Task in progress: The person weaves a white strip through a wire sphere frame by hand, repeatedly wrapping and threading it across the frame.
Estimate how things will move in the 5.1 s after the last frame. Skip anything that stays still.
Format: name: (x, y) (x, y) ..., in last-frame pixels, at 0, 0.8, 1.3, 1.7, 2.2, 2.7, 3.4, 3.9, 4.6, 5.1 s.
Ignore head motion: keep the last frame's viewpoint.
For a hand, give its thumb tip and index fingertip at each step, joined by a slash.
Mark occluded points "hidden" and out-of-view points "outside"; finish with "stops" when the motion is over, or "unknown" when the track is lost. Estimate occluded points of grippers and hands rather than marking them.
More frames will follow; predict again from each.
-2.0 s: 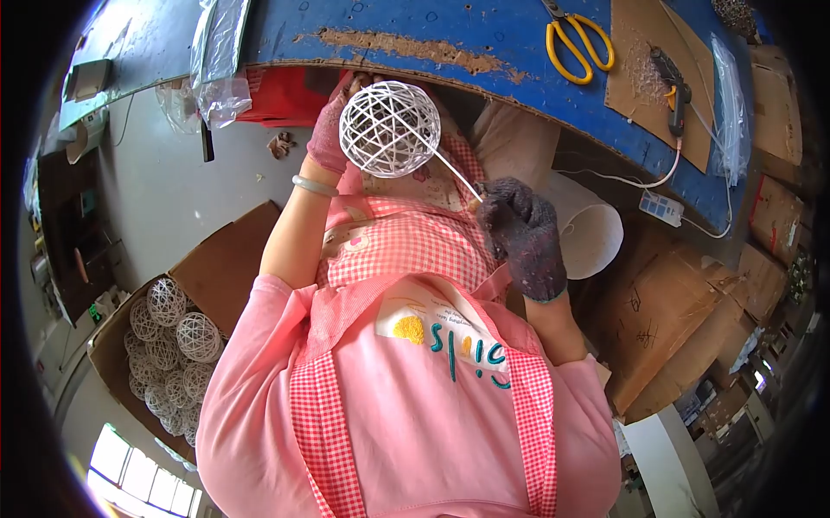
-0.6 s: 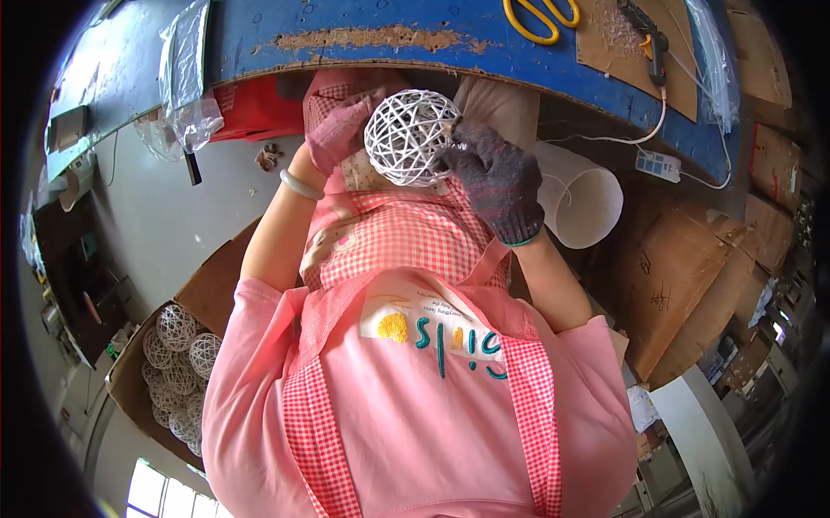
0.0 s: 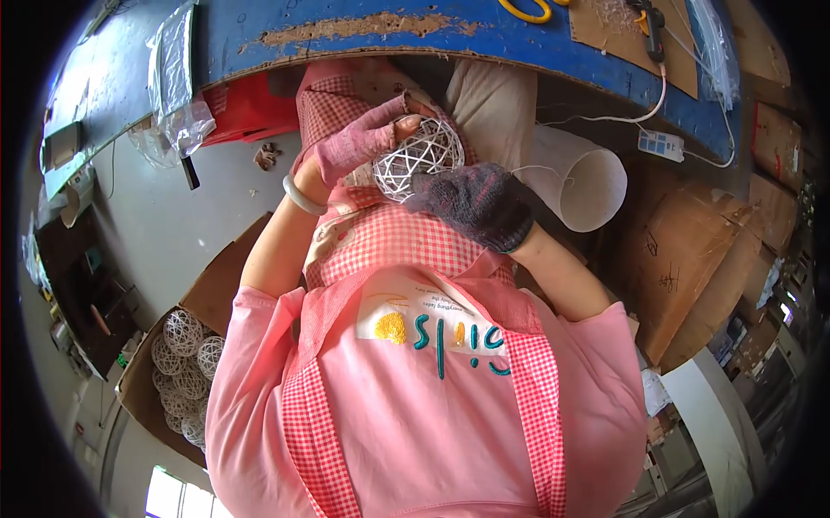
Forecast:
white woven wire sphere: (419, 159) (430, 175) (432, 183) (429, 203) (419, 209) (378, 88) outside outside outside outside
white weaving strip: (529, 168) (451, 134) (451, 136) (455, 149) (438, 157) (566, 207) (568, 89) (538, 54) outside outside
left hand: (421, 125)/(438, 114) (432, 132)/(451, 114) (434, 144)/(448, 97) (425, 179)/(446, 119) (384, 123)/(420, 98) (328, 35)/(399, 30) outside outside outside outside
right hand: (431, 207)/(430, 187) (483, 115)/(481, 99) (471, 123)/(467, 105) (482, 146)/(462, 125) (465, 172)/(444, 151) (400, 40)/(402, 14) outside outside outside (367, 9)/outside

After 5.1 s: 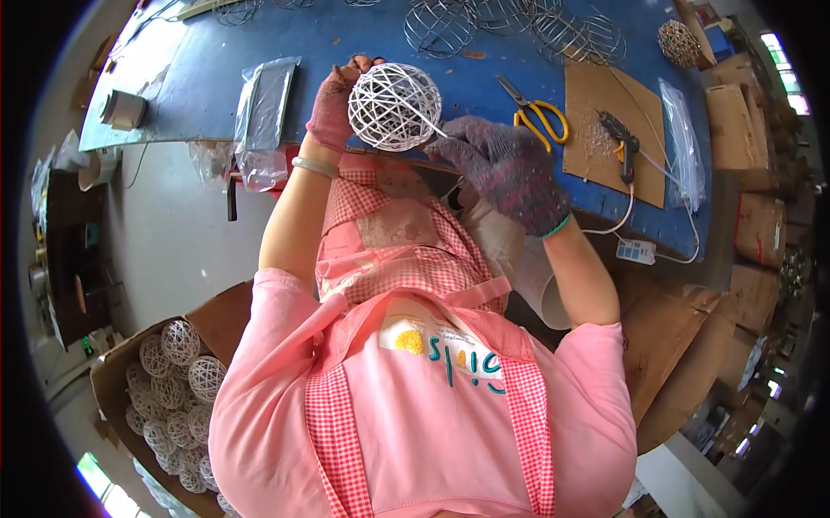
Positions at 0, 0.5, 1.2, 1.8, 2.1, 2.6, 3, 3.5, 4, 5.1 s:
white woven wire sphere: (394, 107) (386, 107) (382, 113) (396, 98) (398, 95) (399, 93) (389, 95) (420, 117) (427, 138) (427, 124)
white weaving strip: (433, 127) (447, 123) (436, 153) (457, 126) (469, 117) (467, 116) (474, 109) (502, 141) (490, 177) (438, 175)
left hand: (338, 67)/(355, 85) (339, 72)/(346, 77) (333, 67)/(344, 87) (351, 60)/(360, 73) (358, 56)/(374, 63) (358, 56)/(373, 61) (356, 57)/(363, 59) (417, 127)/(420, 112) (449, 192)/(457, 184) (431, 160)/(437, 156)
right hand: (454, 150)/(453, 139) (477, 149)/(463, 147) (467, 197)/(453, 185) (487, 157)/(472, 155) (501, 146)/(487, 147) (502, 148)/(489, 149) (529, 146)/(513, 146) (581, 161)/(575, 156) (524, 176)/(527, 162) (452, 192)/(450, 178)

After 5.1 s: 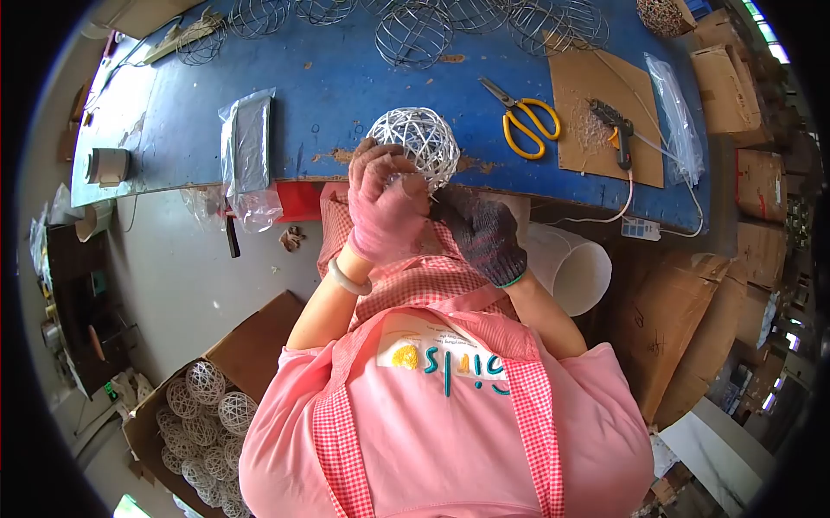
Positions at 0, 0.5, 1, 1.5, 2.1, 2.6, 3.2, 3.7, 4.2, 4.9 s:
white woven wire sphere: (414, 150) (418, 136) (419, 138) (417, 133) (416, 132) (408, 103) (397, 112) (374, 118) (374, 117) (396, 143)
white weaving strip: (433, 198) (425, 174) (427, 160) (428, 144) (437, 140) (428, 110) (458, 118) (459, 131) (452, 140) (440, 154)
left hand: (424, 186)/(429, 184) (416, 169)/(418, 156) (411, 161)/(417, 148) (410, 145)/(420, 129) (429, 151)/(422, 101) (422, 137)/(412, 66) (404, 135)/(389, 65) (342, 122)/(360, 83) (398, 146)/(394, 109) (428, 182)/(420, 136)
right hand: (450, 214)/(446, 199) (440, 185)/(436, 174) (446, 174)/(444, 164) (449, 161)/(453, 147) (457, 148)/(463, 137) (443, 114)/(443, 111) (500, 122)/(486, 125) (515, 148)/(497, 135) (496, 156)/(483, 151) (463, 155)/(451, 145)

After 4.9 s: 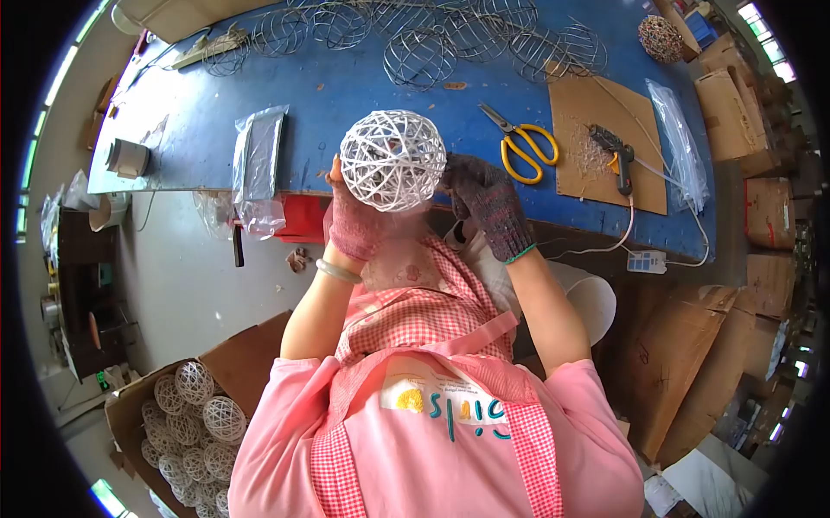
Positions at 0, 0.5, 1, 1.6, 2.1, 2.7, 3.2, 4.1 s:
white woven wire sphere: (393, 161) (424, 167) (433, 163) (436, 155) (440, 157) (431, 161) (429, 159) (394, 147)
white weaving strip: (434, 172) (541, 243) (540, 227) (439, 193) (567, 246) (441, 134) (432, 124) (431, 213)
left hand: (422, 199)/(417, 156) (382, 133)/(422, 137) (412, 135)/(426, 117) (445, 164)/(437, 114) (447, 166)/(441, 113) (436, 181)/(435, 124) (425, 158)/(433, 117) (394, 157)/(415, 135)
right hand: (456, 173)/(445, 165) (448, 215)/(459, 193) (453, 216)/(453, 200) (476, 207)/(461, 189) (496, 154)/(474, 130) (462, 118)/(454, 106) (454, 118)/(447, 112) (560, 236)/(544, 221)

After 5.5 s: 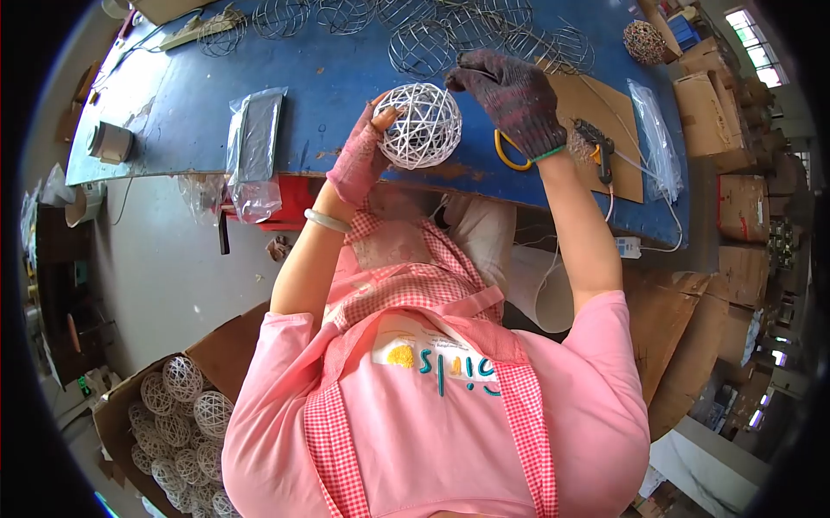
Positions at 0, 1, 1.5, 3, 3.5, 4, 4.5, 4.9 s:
white woven wire sphere: (416, 126) (424, 129) (426, 132) (421, 142) (422, 145) (420, 150) (422, 141) (406, 132)
white weaving strip: (442, 96) (441, 85) (447, 92) (442, 106) (434, 105) (433, 117) (448, 111) (459, 177)
left hand: (393, 106)/(404, 91) (404, 105)/(427, 98) (405, 109)/(426, 100) (403, 136)/(412, 100) (414, 151)/(416, 100) (405, 153)/(417, 105) (411, 148)/(413, 97) (394, 133)/(393, 95)
right hand: (471, 74)/(469, 68) (464, 55)/(469, 44) (464, 68)/(465, 68) (462, 86)/(460, 79) (455, 93)/(453, 89) (449, 97)/(445, 93) (463, 91)/(459, 84) (530, 139)/(519, 135)

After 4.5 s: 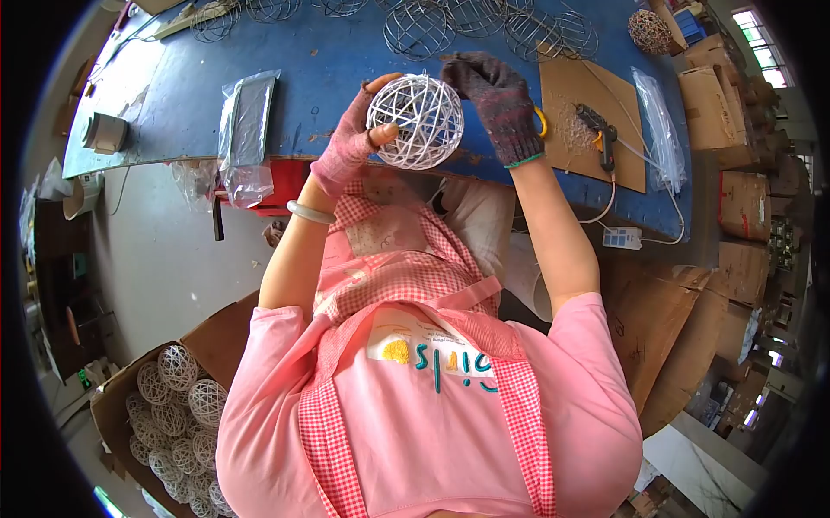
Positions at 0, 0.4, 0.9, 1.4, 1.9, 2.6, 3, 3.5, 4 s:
white woven wire sphere: (415, 122) (399, 113) (404, 112) (410, 135) (406, 106) (454, 120) (450, 123) (442, 112) (404, 104)
white weaving strip: (444, 91) (454, 159) (440, 197) (418, 216) hidden hidden hidden hidden (461, 73)
left hand: (402, 127)/(406, 77) (385, 113)/(386, 75) (390, 113)/(388, 74) (415, 144)/(386, 85) (393, 121)/(411, 93) (445, 155)/(436, 65) (438, 165)/(439, 68) (426, 72)/(423, 62) (372, 81)/(375, 77)
right hand: (459, 70)/(455, 64) (529, 121)/(518, 116) (507, 167)/(502, 161) (483, 170)/(478, 142) (423, 146)/(415, 131) (442, 157)/(451, 125) (463, 134)/(471, 121) (464, 115)/(476, 110) (498, 88)/(502, 80)

